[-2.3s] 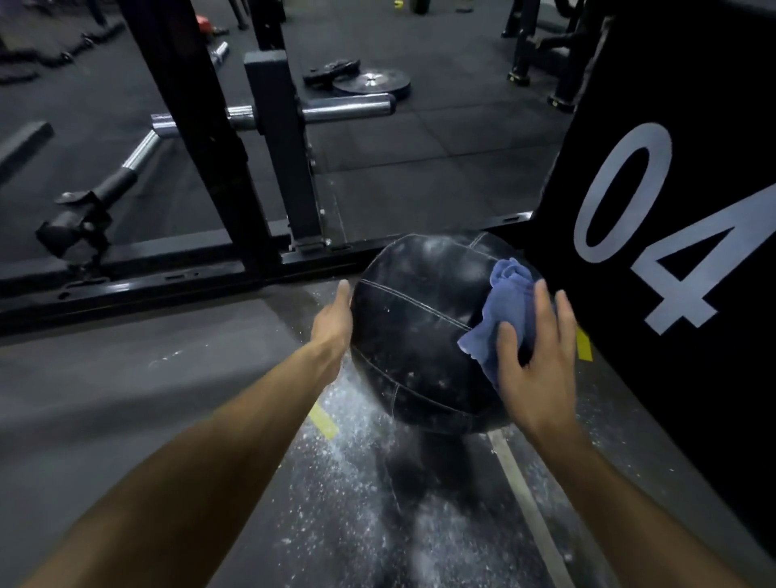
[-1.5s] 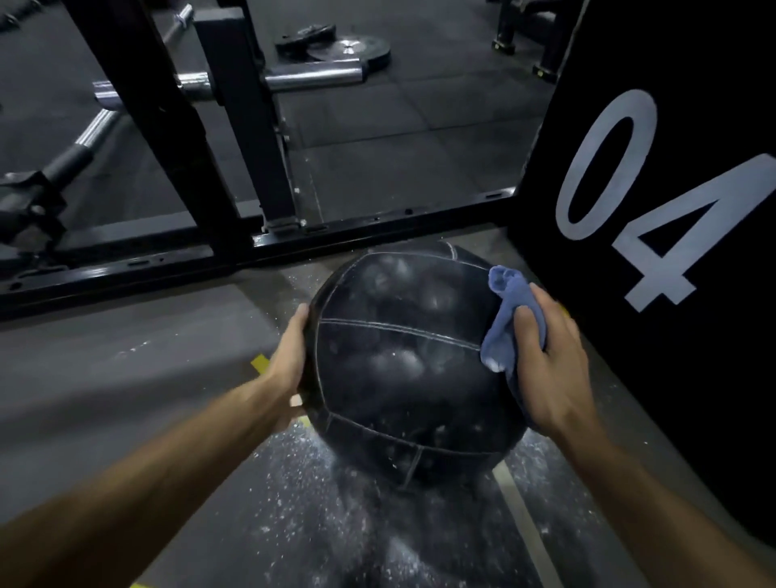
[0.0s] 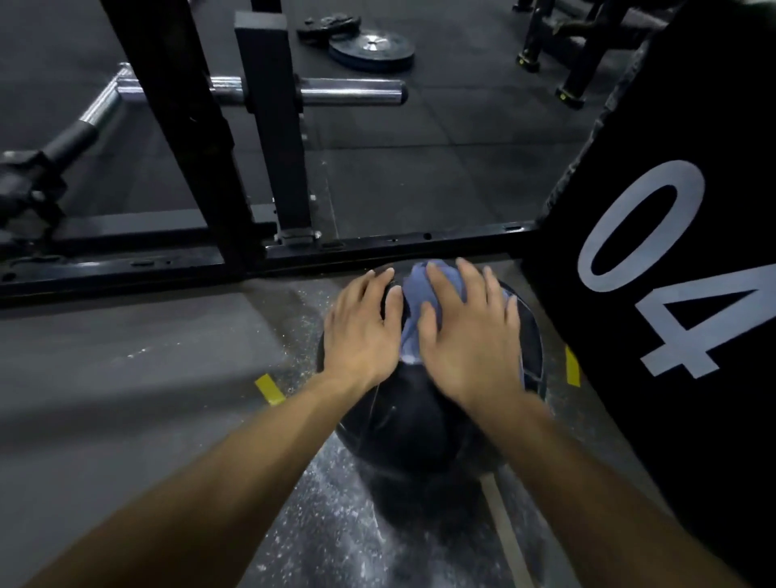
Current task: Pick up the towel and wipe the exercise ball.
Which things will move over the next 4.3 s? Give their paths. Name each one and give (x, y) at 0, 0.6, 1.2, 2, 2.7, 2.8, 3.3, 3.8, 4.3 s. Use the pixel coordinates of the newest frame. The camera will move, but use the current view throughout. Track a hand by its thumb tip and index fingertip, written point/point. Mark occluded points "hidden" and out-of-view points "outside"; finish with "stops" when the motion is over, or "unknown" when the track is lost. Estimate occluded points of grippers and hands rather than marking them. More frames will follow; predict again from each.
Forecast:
black medicine ball: (430, 376) (464, 383) (455, 369) (452, 372) (455, 369) (454, 366) (444, 367) (439, 372) (430, 423)
blue towel: (424, 297) (438, 290) (485, 309) (418, 398) (519, 302) (513, 296) (418, 421) (495, 312) (487, 417)
left hand: (395, 287)/(389, 271) (391, 304)/(390, 287) (377, 301)/(381, 286) (391, 311)/(383, 294) (425, 311)/(411, 277) (446, 314)/(435, 274) (384, 318)/(382, 279) (394, 372)/(372, 323) (433, 353)/(418, 308)
right hand: (430, 305)/(438, 269) (438, 289)/(430, 258) (501, 313)/(501, 278) (390, 449)/(381, 388) (536, 300)/(517, 283) (528, 296)/(518, 269) (415, 453)/(412, 404) (515, 311)/(516, 282) (481, 438)/(503, 381)

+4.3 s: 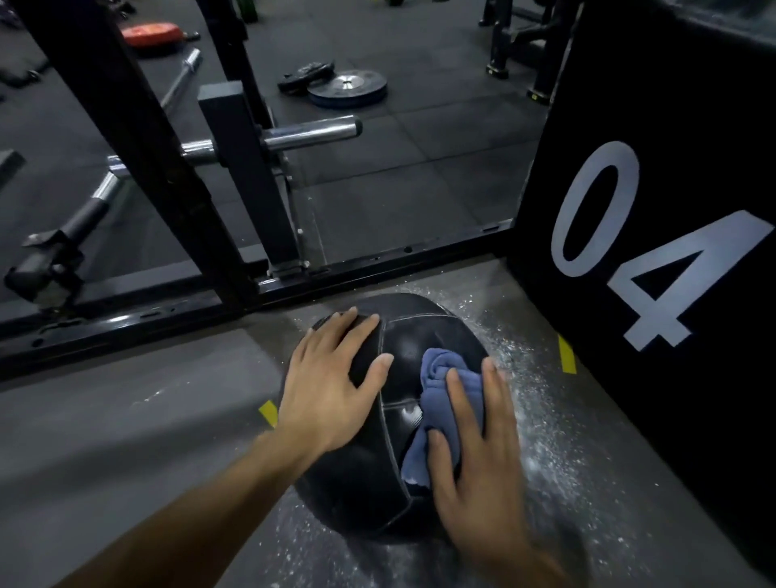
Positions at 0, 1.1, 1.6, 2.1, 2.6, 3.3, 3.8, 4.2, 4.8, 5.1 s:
black medicine ball: (390, 418) (413, 450) (404, 444) (395, 426) (383, 454) (405, 460) (427, 473) (441, 476) (449, 476) (452, 487)
blue towel: (443, 406) (512, 437) (529, 464) (514, 461) (517, 387) (415, 444) (468, 350) (486, 390) (464, 374) (468, 366)
left hand: (384, 354)/(374, 315) (302, 360)/(310, 392) (294, 380)/(334, 399) (313, 408)/(297, 394) (347, 392)/(327, 370) (370, 387)/(366, 346) (398, 426)/(389, 378) (432, 425)/(419, 379) (414, 401)/(410, 362) (416, 410)/(420, 375)
right hand: (438, 426)/(455, 370) (521, 435)/(527, 386) (529, 449)/(511, 434) (523, 440)/(500, 430) (530, 362)/(510, 360) (414, 481)/(406, 414) (473, 319)/(472, 348) (492, 409)/(486, 344) (477, 345)/(461, 332) (487, 352)/(467, 335)

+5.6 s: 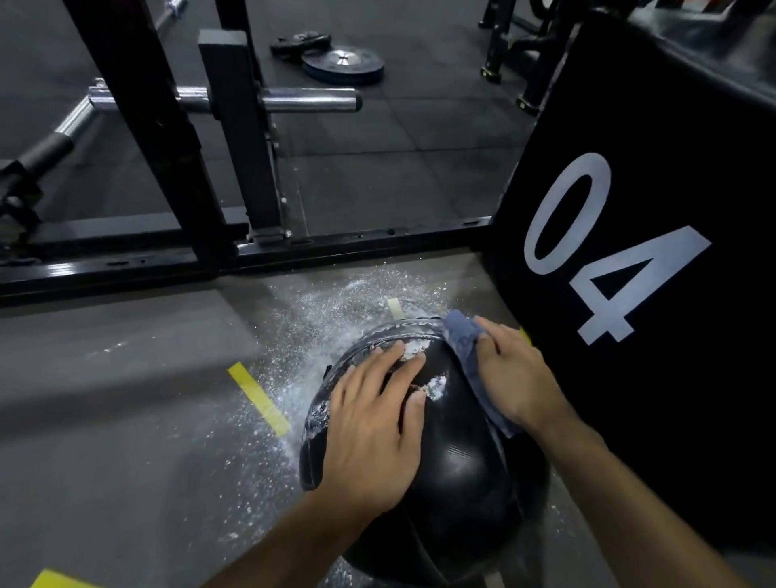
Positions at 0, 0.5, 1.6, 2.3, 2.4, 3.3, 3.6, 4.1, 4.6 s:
black medicine ball: (424, 451) (430, 466) (371, 368) (386, 392) (390, 392) (406, 390) (418, 391) (426, 363) (423, 392)
blue towel: (468, 358) (489, 385) (424, 358) (425, 300) (430, 300) (451, 318) (470, 305) (421, 388) (460, 303)
left hand: (413, 389)/(417, 356) (323, 405)/(351, 429) (360, 277)/(351, 261) (381, 330)/(362, 298) (389, 332)/(369, 300) (428, 332)/(408, 301) (427, 323)/(423, 299) (424, 285)/(428, 269) (431, 328)/(435, 299)
right hand: (484, 330)/(475, 312) (500, 361)/(494, 330) (426, 384)/(447, 326) (425, 271)/(414, 278) (432, 270)/(421, 278) (476, 318)/(467, 291) (477, 287)/(459, 293) (414, 428)/(431, 365) (481, 281)/(471, 293)

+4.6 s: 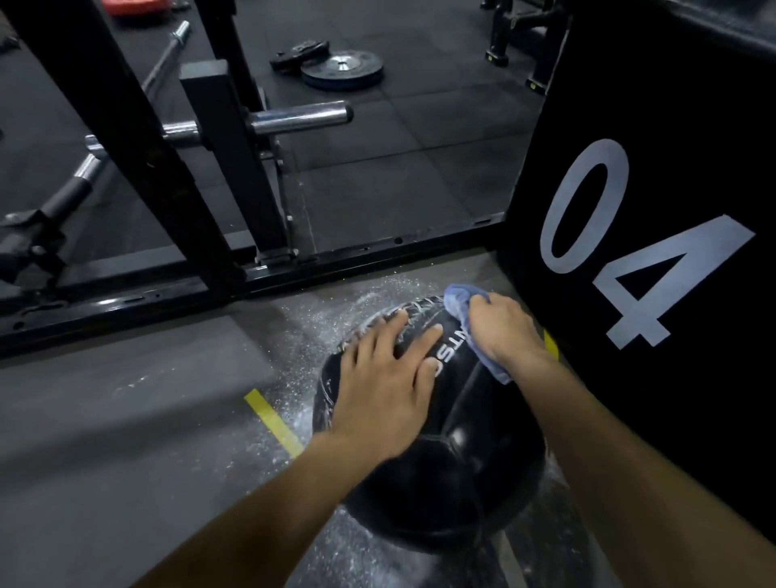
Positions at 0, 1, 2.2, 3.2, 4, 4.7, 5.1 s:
black medicine ball: (430, 424) (449, 428) (471, 500) (528, 531) (525, 533) (535, 544) (518, 509)
blue towel: (467, 321) (447, 345) (536, 527) (535, 372) (563, 373) (622, 559) (610, 520)
left hand: (430, 359)/(435, 324) (420, 395)/(411, 338) (471, 341)/(471, 321) (532, 402)/(519, 392) (538, 397)/(530, 376) (544, 375)/(538, 375) (437, 379)/(447, 417)
right hand: (486, 297)/(479, 308) (460, 362)/(460, 313) (573, 575)/(516, 500) (545, 356)/(527, 359) (571, 360)/(552, 359) (632, 579)/(674, 508) (623, 542)/(653, 469)

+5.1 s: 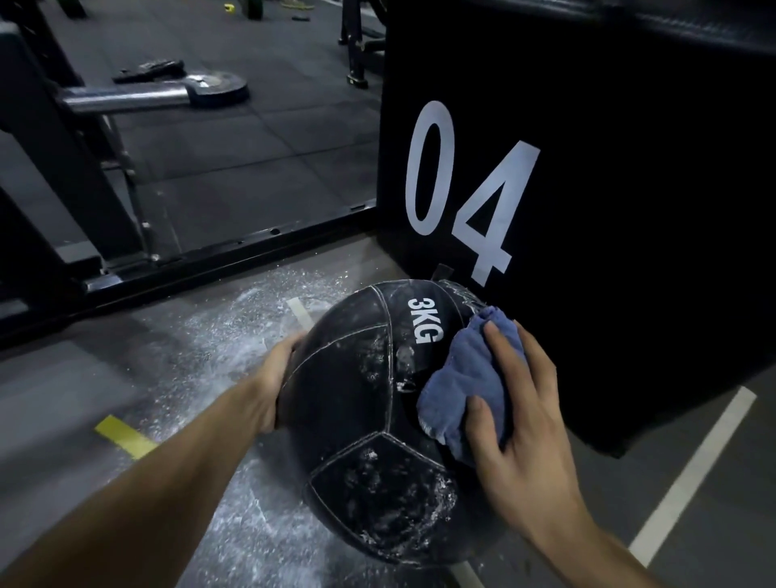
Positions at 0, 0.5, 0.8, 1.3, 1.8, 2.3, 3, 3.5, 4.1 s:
black medicine ball: (403, 422) (279, 407) (262, 408) (273, 417) (254, 401) (285, 410) (279, 351) (272, 331) (273, 329)
blue towel: (467, 382) (379, 371) (344, 371) (316, 290) (256, 403) (310, 283) (265, 249) (224, 311) (260, 266)
left hand: (314, 331)/(335, 373) (186, 294)/(208, 343) (193, 281)/(197, 285) (228, 297)/(218, 280) (218, 277)/(225, 272) (242, 300)/(239, 280) (211, 285)/(214, 255) (241, 248)/(242, 235) (214, 241)/(230, 232)
right hand: (478, 393)/(493, 327) (388, 379)/(395, 326) (355, 373)/(349, 322) (303, 260)/(302, 279) (264, 443)/(237, 385) (309, 261)/(312, 276) (275, 234)/(265, 228) (227, 356)/(216, 311) (277, 254)/(274, 228)

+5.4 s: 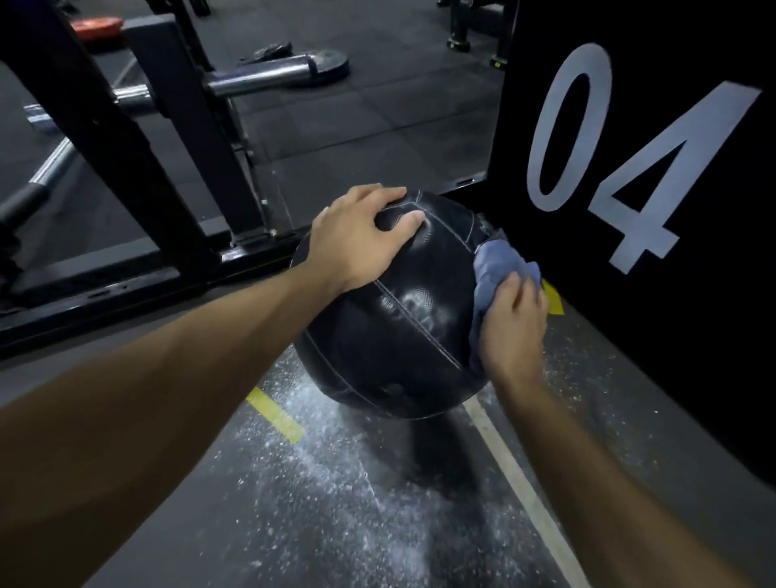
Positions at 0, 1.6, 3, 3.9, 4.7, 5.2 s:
black medicine ball: (398, 306) (409, 424) (394, 310) (427, 262) (437, 276) (455, 291)
blue towel: (497, 279) (519, 318) (378, 234) (458, 257) (425, 204) (478, 213)
left hand: (419, 211)/(404, 189) (285, 323)/(295, 327) (340, 211)/(353, 221) (399, 227)/(379, 202) (407, 261)/(393, 230) (453, 283)/(442, 240)
right hand: (510, 275)/(510, 268) (510, 286)/(498, 303) (392, 240)/(381, 214) (455, 299)/(450, 238) (438, 216)/(419, 197) (491, 184)/(480, 191)

